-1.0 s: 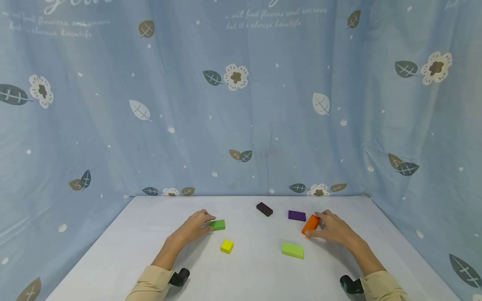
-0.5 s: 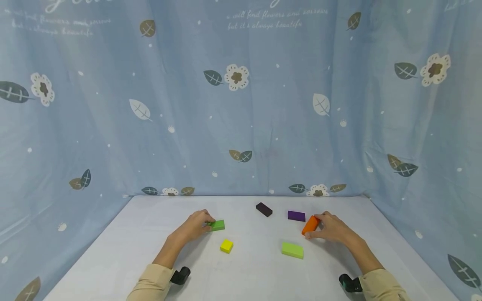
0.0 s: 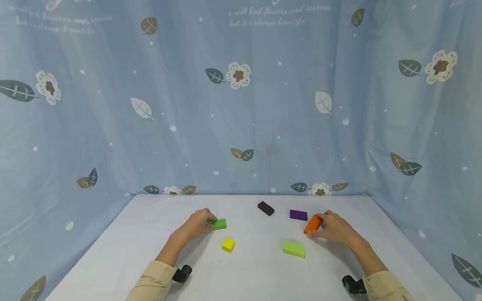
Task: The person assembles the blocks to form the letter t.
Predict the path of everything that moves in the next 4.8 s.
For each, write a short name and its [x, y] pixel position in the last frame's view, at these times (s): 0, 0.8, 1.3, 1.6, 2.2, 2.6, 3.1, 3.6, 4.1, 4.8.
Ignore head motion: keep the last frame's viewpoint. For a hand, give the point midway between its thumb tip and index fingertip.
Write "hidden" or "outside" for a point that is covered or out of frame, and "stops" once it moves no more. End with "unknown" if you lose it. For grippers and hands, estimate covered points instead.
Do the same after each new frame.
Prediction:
orange block: [313, 224] [314, 223] [311, 219] [309, 216] [303, 214] [296, 215] [288, 218] [279, 219] [272, 224] [263, 229]
right hand: [314, 229] [315, 227] [312, 223] [310, 221] [302, 218] [296, 218] [288, 220] [277, 222] [271, 226] [260, 231]

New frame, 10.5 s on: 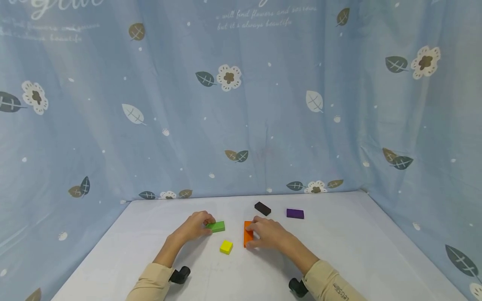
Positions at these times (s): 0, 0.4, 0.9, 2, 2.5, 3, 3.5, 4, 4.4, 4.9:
green block: [216, 227] [217, 224] [218, 220] [226, 214] [232, 215] [237, 217] [240, 218] stops
left hand: [210, 231] [212, 228] [213, 224] [221, 217] [228, 218] [232, 219] [235, 221] stops

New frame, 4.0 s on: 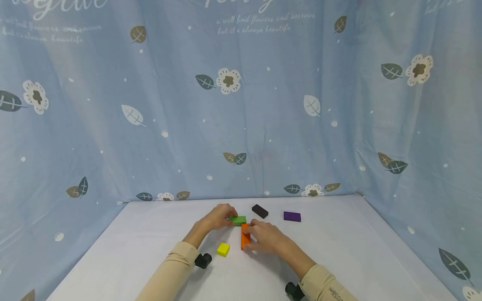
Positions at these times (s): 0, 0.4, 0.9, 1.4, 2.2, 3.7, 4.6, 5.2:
left hand: [233, 223] [233, 224] [233, 224] [233, 224] [234, 223] [243, 235] stops

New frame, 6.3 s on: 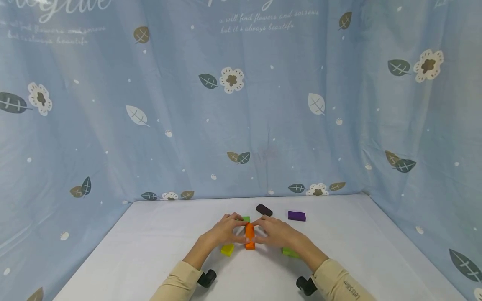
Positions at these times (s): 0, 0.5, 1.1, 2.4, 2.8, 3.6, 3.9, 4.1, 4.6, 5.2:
right hand: [250, 236] [258, 231] [265, 224] [268, 212] [264, 213] stops

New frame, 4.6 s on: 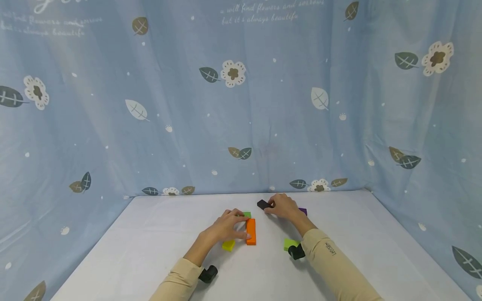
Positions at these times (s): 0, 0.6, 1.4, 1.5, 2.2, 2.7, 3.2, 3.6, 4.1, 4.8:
black block: [264, 206] [265, 206] [266, 207] [267, 207] [267, 210] [266, 212] [264, 213] [263, 214] stops
right hand: [265, 210] [266, 210] [269, 210] [269, 210] [269, 213] [267, 215] [265, 216] [264, 217] [262, 218] [261, 219]

